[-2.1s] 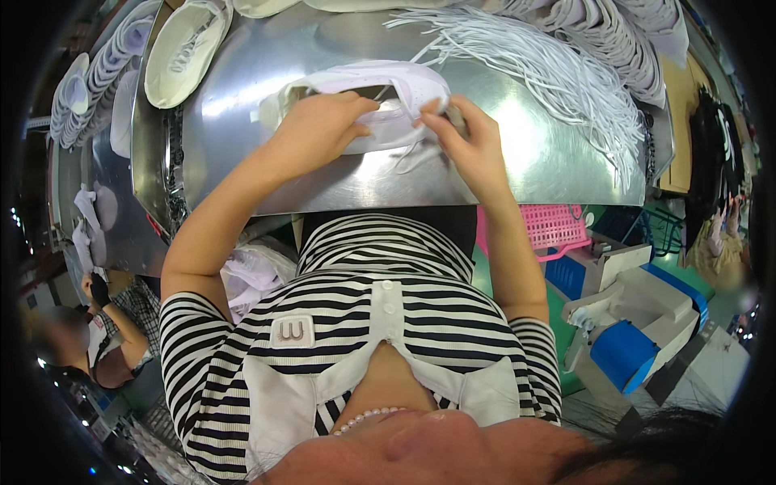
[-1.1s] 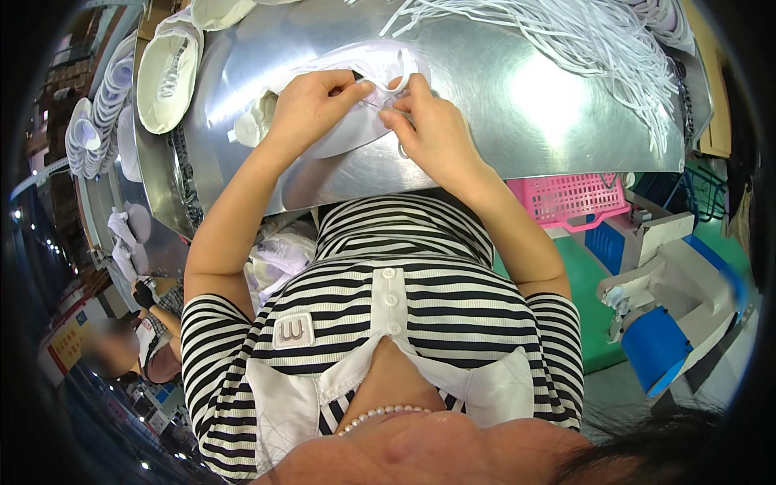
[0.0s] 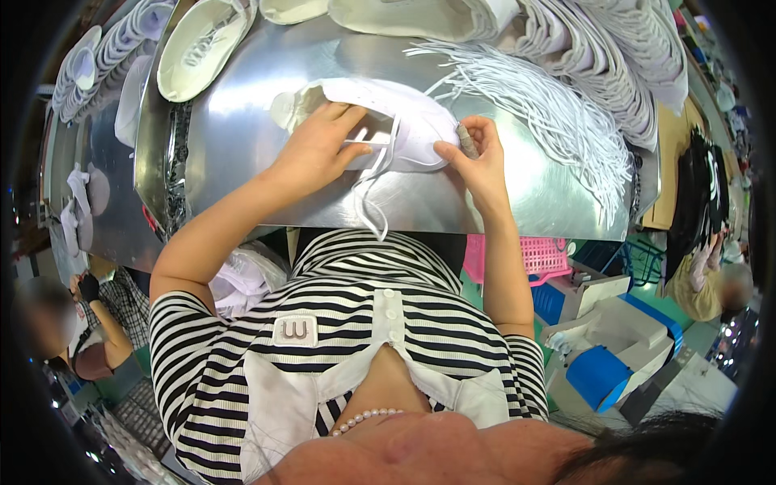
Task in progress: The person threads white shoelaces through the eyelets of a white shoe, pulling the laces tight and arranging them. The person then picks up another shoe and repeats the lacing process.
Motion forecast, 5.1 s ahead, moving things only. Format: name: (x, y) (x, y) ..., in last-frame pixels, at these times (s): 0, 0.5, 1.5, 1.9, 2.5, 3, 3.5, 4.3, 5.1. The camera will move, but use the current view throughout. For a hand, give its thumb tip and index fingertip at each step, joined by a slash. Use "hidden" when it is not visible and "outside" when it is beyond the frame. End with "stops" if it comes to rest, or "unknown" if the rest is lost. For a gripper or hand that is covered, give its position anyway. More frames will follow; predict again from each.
white and lilac shoe upper: (376, 124) (364, 143) (402, 137) (415, 139) (427, 120) (401, 141) stops
white shoelace: (373, 176) (381, 191) (285, 108) (290, 105) (457, 159) (423, 142) (417, 146) (424, 149) (427, 146)
small metal lacing hook: (466, 141) (465, 142) (493, 148) (502, 152) (478, 153) (452, 131) (439, 133) (437, 138) hidden
left hand: (367, 147)/(369, 115) (389, 158)/(380, 167) (187, 96)/(186, 93) (178, 84)/(174, 82) (445, 127)/(450, 119) (418, 88)/(416, 129) (417, 115)/(406, 130) (414, 123)/(407, 124) (415, 129)/(415, 125)
right hand: (436, 146)/(457, 126) (433, 146)/(451, 121) (469, 147)/(480, 131) (480, 148)/(487, 138) (454, 147)/(455, 137) (431, 124)/(444, 112) (417, 130)/(436, 115) (436, 141)/(445, 138) (449, 117)/(445, 106)

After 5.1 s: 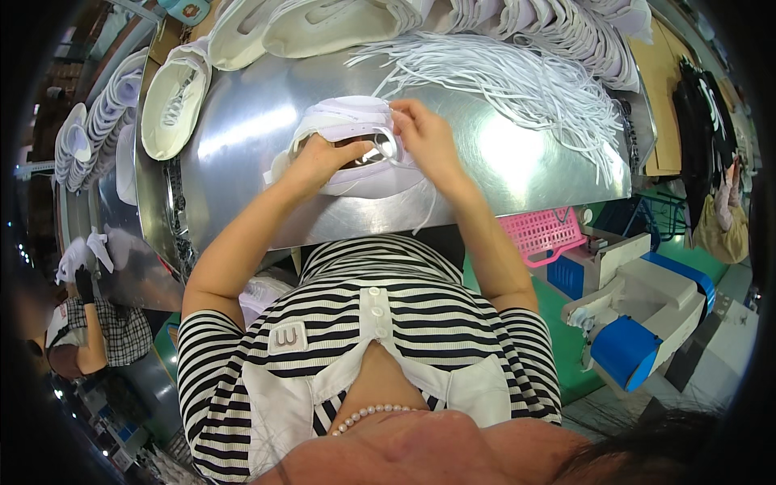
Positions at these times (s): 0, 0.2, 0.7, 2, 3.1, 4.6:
white and lilac shoe upper: (354, 148) (352, 148) (347, 155) (349, 146) (348, 165) (325, 174)
white shoelace: (384, 148) (379, 148) (374, 143) (372, 144) hidden (344, 178)
small metal lacing hook: hidden hidden hidden (384, 169) hidden (360, 161)
left hand: (367, 136)/(369, 131) (368, 133)/(365, 125) (282, 166)/(280, 157) (366, 167)/(357, 155) (377, 187)/(377, 182) (344, 169)/(331, 147)
right hand: (397, 115)/(393, 105) (386, 119)/(385, 110) (393, 113)/(398, 99) (388, 175)/(396, 159) (394, 160)/(389, 155) (357, 166)/(361, 154)

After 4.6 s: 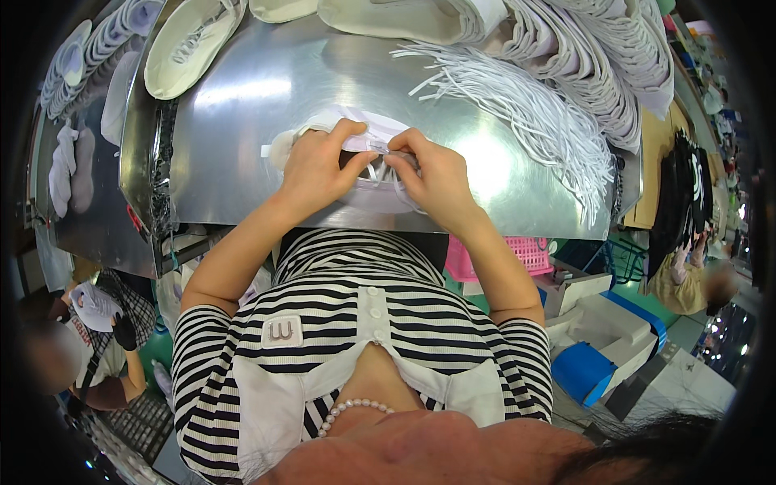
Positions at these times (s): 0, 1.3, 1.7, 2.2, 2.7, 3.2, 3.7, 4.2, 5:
white and lilac shoe upper: (358, 158) (378, 153) (383, 140) (402, 117) (387, 136) (391, 135) (392, 135) (385, 146) (384, 155)
white shoelace: (380, 167) (401, 152) (400, 159) (416, 133) (411, 144) (420, 138) (420, 138) (410, 159) (421, 169)
small metal lacing hook: (394, 154) (448, 182) (438, 176) (427, 170) (438, 145) (443, 162) (417, 173) (414, 193) (422, 166)
left hand: (372, 157)/(362, 132) (367, 186)/(362, 157) (386, 164)/(392, 145) (400, 161)/(403, 146) (393, 160)/(394, 145) (405, 161)/(392, 149) (404, 166)/(392, 154) (385, 183)/(384, 172) (382, 184)/(382, 179)
right hand: (390, 159)/(396, 148) (430, 176)/(442, 162) (371, 262)/(368, 253) (401, 169)/(403, 165) (424, 142)/(429, 134) (431, 163)/(438, 156) (420, 181)/(426, 178) (413, 193)/(423, 180) (567, 67)/(558, 62)

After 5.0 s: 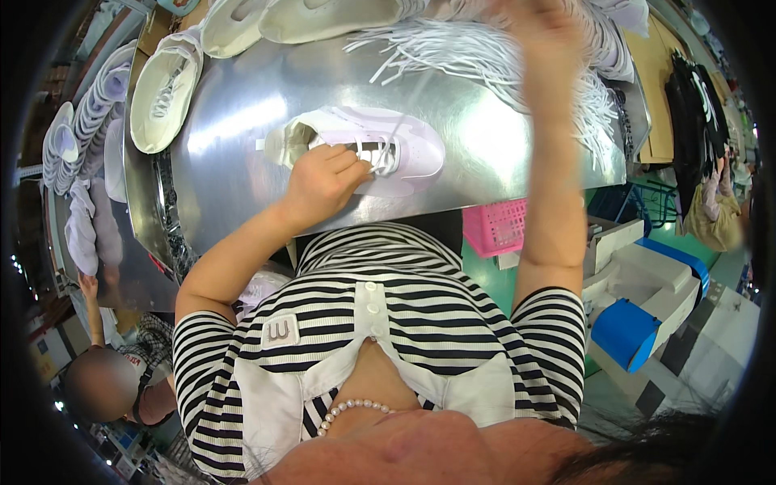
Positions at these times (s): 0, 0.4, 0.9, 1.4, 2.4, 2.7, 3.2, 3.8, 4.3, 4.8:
white and lilac shoe upper: (358, 148) (343, 153) (321, 151) (329, 158) (333, 154) (336, 153) (338, 148) (333, 144) (343, 137) (334, 145)
white shoelace: (386, 152) (365, 165) (339, 147) (353, 160) (356, 161) (355, 161) (352, 145) (351, 139) (342, 140) (354, 145)
small metal lacing hook: (398, 149) (397, 133) (358, 116) (354, 119) (362, 139) (357, 141) (379, 132) (404, 122) (391, 147) (379, 171)
left hand: (364, 177)/(362, 172) (349, 164)/(331, 122) (324, 147)/(299, 114) (345, 141)/(323, 118) (345, 148)/(329, 119) (345, 149)/(329, 119) (326, 134)/(318, 105) (333, 149)/(324, 116) (327, 117)/(329, 101) (326, 182)/(317, 145)
right hand: (503, 0)/outside (373, 151)/(369, 138) (339, 127)/(342, 120) (340, 130)/(341, 126) (369, 144)/(372, 137) (365, 146)/(368, 140) (376, 130)/(376, 119) (385, 131)/(382, 115) (349, 199)/(333, 198) (356, 176)/(360, 171)

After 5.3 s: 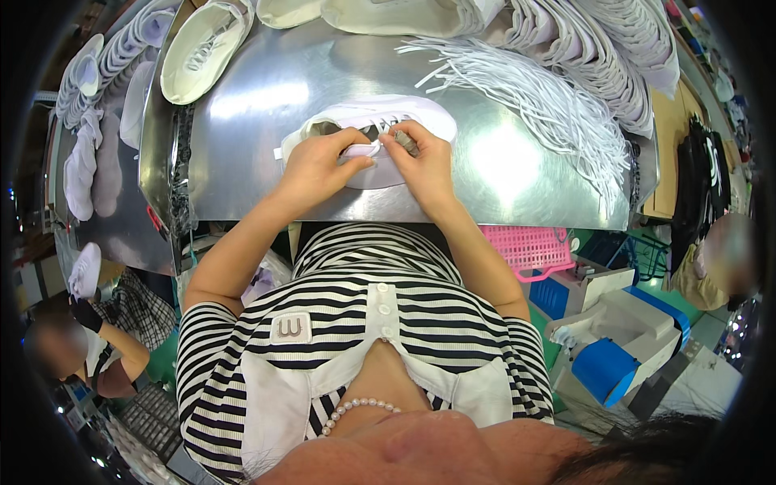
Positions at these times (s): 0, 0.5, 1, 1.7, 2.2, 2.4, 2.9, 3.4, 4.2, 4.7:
white and lilac shoe upper: (370, 139) (373, 139) (379, 144) (388, 147) (407, 130) (400, 133) (394, 154) (401, 153) (209, 45) (168, 78)
white shoelace: (382, 131) (390, 133) (402, 150) (407, 148) (405, 144) (404, 145) (400, 165) (411, 161) (229, 85) (176, 70)
small metal lacing hook: (405, 141) (394, 165) (403, 177) (442, 168) (469, 162) (480, 159) (462, 155) hidden hidden hidden
left hand: (371, 162)/(364, 148) (379, 161)/(364, 148) (376, 171)/(378, 154) (355, 178)/(336, 167) (376, 154)/(380, 144) (403, 161)/(403, 152) (397, 179)/(394, 172) (359, 171)/(356, 148) (224, 79)/(218, 53) (202, 69)/(193, 48)
right hand: (380, 139)/(391, 137) (395, 172)/(404, 168) (410, 181)/(416, 180) (456, 130)/(457, 121) (463, 150)/(476, 145) (455, 156)/(469, 154) (437, 160)/(449, 134) (457, 151)/(434, 133) (369, 156)/(363, 152) (480, 272)/(476, 275)

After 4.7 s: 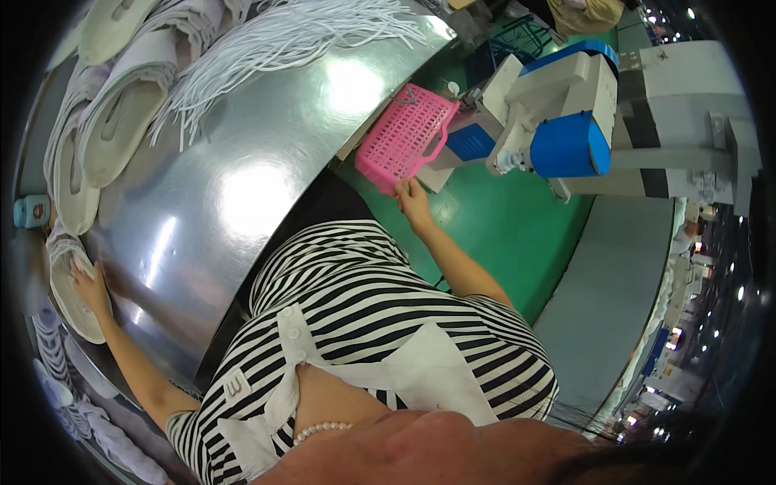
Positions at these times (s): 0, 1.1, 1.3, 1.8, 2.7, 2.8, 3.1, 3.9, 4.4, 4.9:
white and lilac shoe upper: (75, 291) (73, 247) stops
white shoelace: (75, 281) (77, 254) stops
small metal lacing hook: hidden hidden hidden hidden hidden hidden hidden (236, 117) (310, 128) (217, 150)
stack of nested shoe uppers: (75, 164) (75, 164) (75, 164) (75, 164) (143, 210) (145, 200) (126, 141) (118, 146) stops
white and lilac shoe upper: (75, 182) (75, 182) (75, 182) (75, 182) (151, 250) (152, 239) (136, 163) (136, 170) (164, 195) (173, 199)
white shoelace: hidden hidden hidden hidden hidden hidden hidden (203, 190) (258, 157) (218, 171)
left hand: (89, 262)/(71, 256) (252, 228)/(252, 232) (258, 245)/(257, 246) (199, 285)/(193, 255) (123, 220)/(110, 200) (130, 209)/(118, 189) (125, 139)/(104, 121) (128, 223)/(125, 228) (213, 191)/(196, 178) (185, 167)/(210, 167)
right hand: (387, 181)/(388, 186) (328, 152)/(331, 159) (350, 162)/(350, 170) (372, 150)/(378, 158) (278, 129)/(269, 124) (269, 119)/(259, 115) (221, 80)/(218, 73) (232, 136)/(231, 132) (307, 151)/(304, 157) (201, 160)/(204, 162)

